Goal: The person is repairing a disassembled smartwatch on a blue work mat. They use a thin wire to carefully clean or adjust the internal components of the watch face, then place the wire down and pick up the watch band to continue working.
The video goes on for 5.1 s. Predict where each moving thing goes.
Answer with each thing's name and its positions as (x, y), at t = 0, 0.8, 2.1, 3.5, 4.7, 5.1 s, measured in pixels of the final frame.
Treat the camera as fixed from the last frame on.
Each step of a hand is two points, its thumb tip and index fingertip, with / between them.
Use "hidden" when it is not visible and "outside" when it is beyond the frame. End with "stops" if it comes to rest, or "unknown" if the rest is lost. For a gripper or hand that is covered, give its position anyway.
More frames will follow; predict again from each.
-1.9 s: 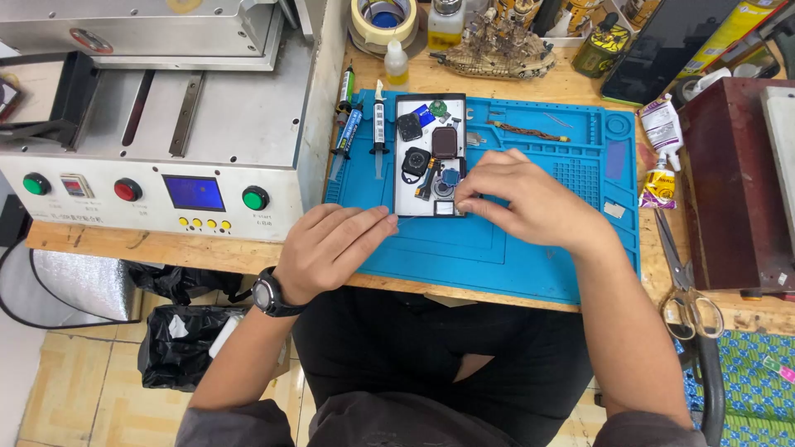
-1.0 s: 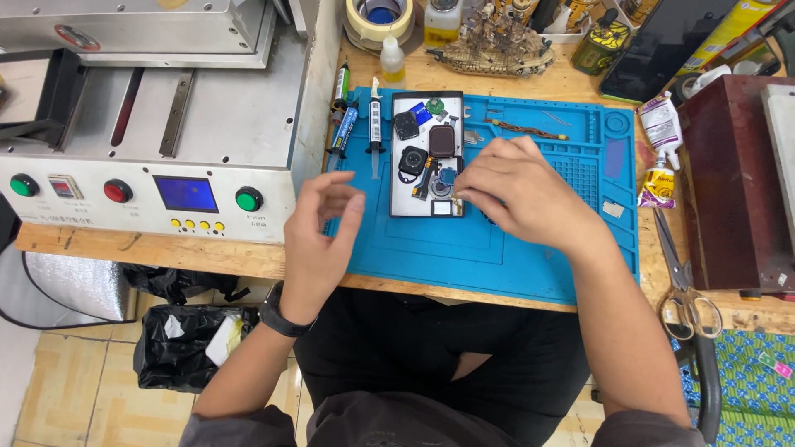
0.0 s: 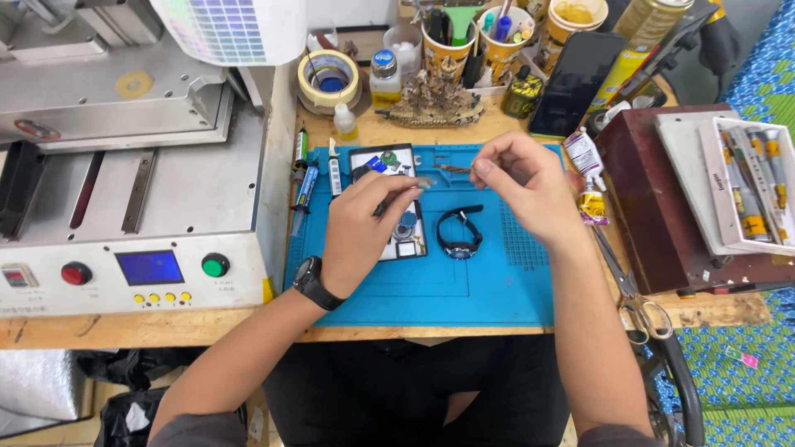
thin metal wire: (450, 180) (434, 186) (440, 188) (447, 186) (436, 187) (443, 183)
left hand: (416, 189)/(418, 182) (413, 197)/(414, 192) (416, 206)/(419, 196) (416, 211)/(425, 202) (402, 196)/(398, 202) (410, 203)/(411, 197)
right hand: (475, 165)/(474, 160) (452, 169)/(454, 155) (461, 165)/(462, 162) (472, 159)/(475, 159) (466, 172)/(471, 172) (477, 156)/(479, 161)

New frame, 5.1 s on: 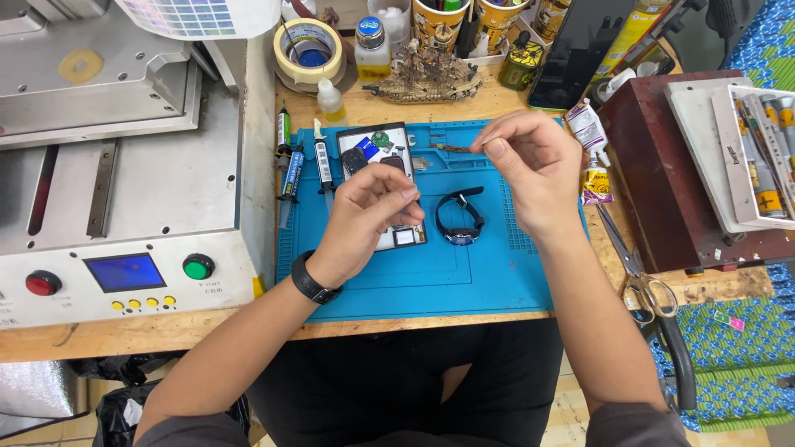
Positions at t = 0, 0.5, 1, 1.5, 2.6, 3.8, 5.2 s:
left hand: (411, 191)/(411, 184) (427, 205)/(428, 182) (422, 201)/(421, 185) (426, 202)/(424, 197) (411, 198)/(421, 186) (402, 184)/(401, 181) (407, 186)/(406, 167)

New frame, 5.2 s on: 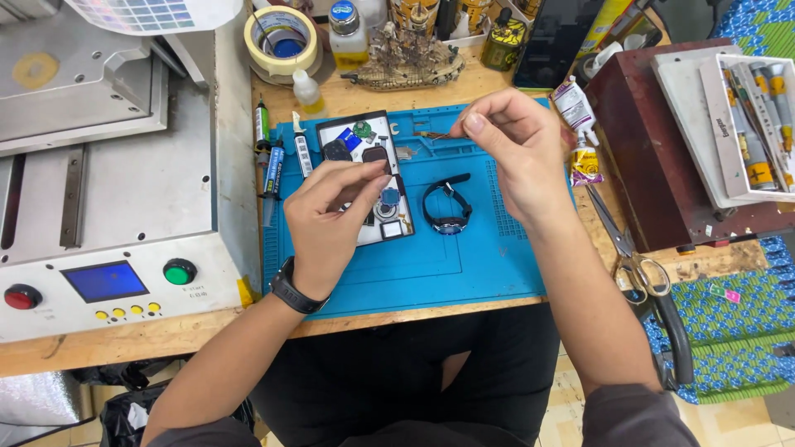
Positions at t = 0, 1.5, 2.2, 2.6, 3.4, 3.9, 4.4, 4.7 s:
left hand: (383, 179)/(380, 159) (392, 193)/(389, 172) (377, 176)/(376, 171) (387, 199)/(387, 195) (388, 192)/(383, 168) (380, 188)/(386, 183) (375, 180)/(377, 176) (373, 179)/(375, 171)

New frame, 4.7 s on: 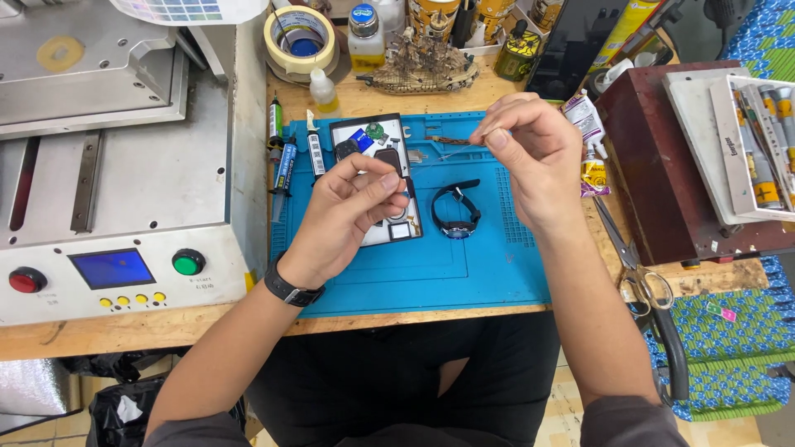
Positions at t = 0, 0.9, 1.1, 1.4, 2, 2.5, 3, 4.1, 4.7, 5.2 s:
thin metal wire: (442, 158) (451, 157) (446, 154) (443, 154) (447, 155) (442, 156) (442, 151) (460, 143) (409, 182) (405, 185)
left hand: (390, 178)/(391, 171) (405, 199)/(405, 178) (394, 185)/(390, 169) (389, 181)/(390, 170) (405, 188)/(401, 186) (398, 191)/(393, 187) (393, 184)/(384, 172) (382, 174)/(383, 167) (398, 182)/(402, 180) (390, 180)/(393, 206)
right hand: (486, 128)/(489, 133) (494, 123)/(492, 129) (490, 124)/(488, 130) (487, 124)/(485, 129) (489, 122)/(486, 127) (487, 124)/(484, 129) (487, 122)/(486, 127) (590, 97)/(583, 91) (420, 179)/(417, 183) (417, 183)/(415, 189)

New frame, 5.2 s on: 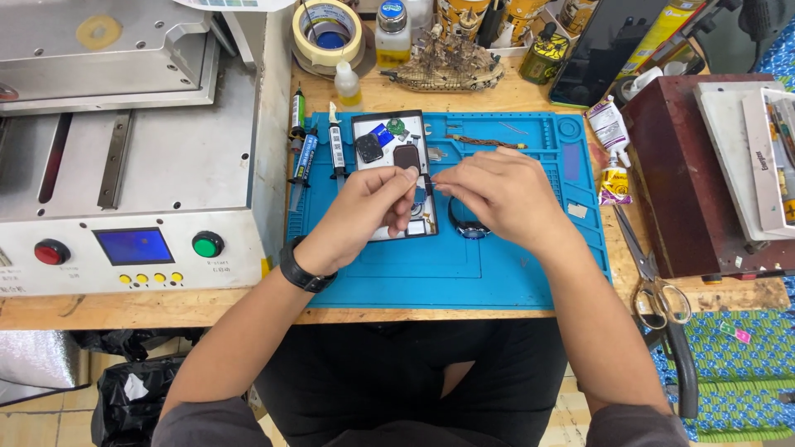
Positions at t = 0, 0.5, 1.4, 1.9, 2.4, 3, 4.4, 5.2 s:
thin metal wire: (427, 180) (436, 183) (440, 185) (432, 189) (444, 190) (435, 187) stops
left hand: (412, 174)/(414, 200) (426, 187)/(430, 160) (438, 202)/(431, 145) (418, 185)/(418, 207) (430, 196)/(438, 183) (418, 182)/(421, 206) (415, 185)/(417, 205) (421, 181)/(418, 188)
right hand: (440, 179)/(437, 185) (447, 180)/(442, 192) (454, 184)/(452, 196) (446, 187)/(445, 193) (456, 188)/(454, 205) (447, 187)/(448, 197) (447, 187)/(453, 201) (448, 182)/(448, 195)

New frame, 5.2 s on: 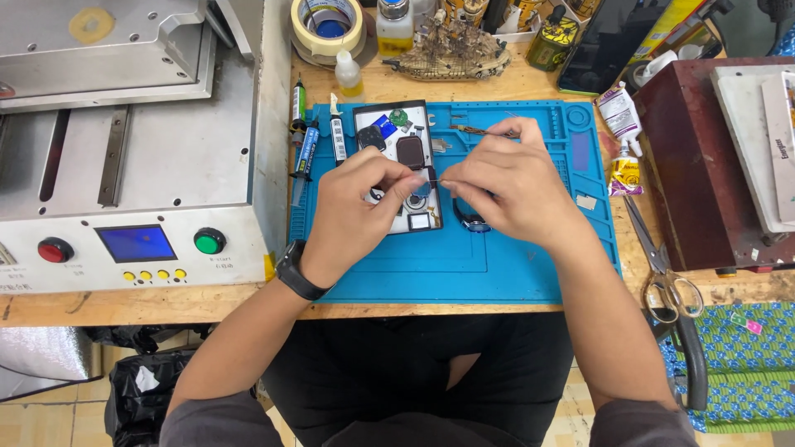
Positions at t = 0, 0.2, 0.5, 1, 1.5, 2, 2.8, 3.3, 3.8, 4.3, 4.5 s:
left hand: (419, 178)/(417, 185) (414, 174)/(411, 190) (393, 163)/(392, 186) (423, 195)/(432, 191) (418, 177)/(415, 193) (426, 186)/(432, 183) (410, 167)/(412, 213) (423, 187)/(428, 182) (423, 189)/(419, 192) (427, 200)/(420, 154) (421, 189)/(423, 181)
right hand: (448, 178)/(448, 191) (445, 177)/(445, 186) (454, 174)/(452, 185) (446, 194)/(444, 211) (444, 181)/(446, 192) (446, 187)/(446, 202) (441, 185)/(444, 194) (443, 187)/(446, 201) (444, 184)/(448, 197) stops

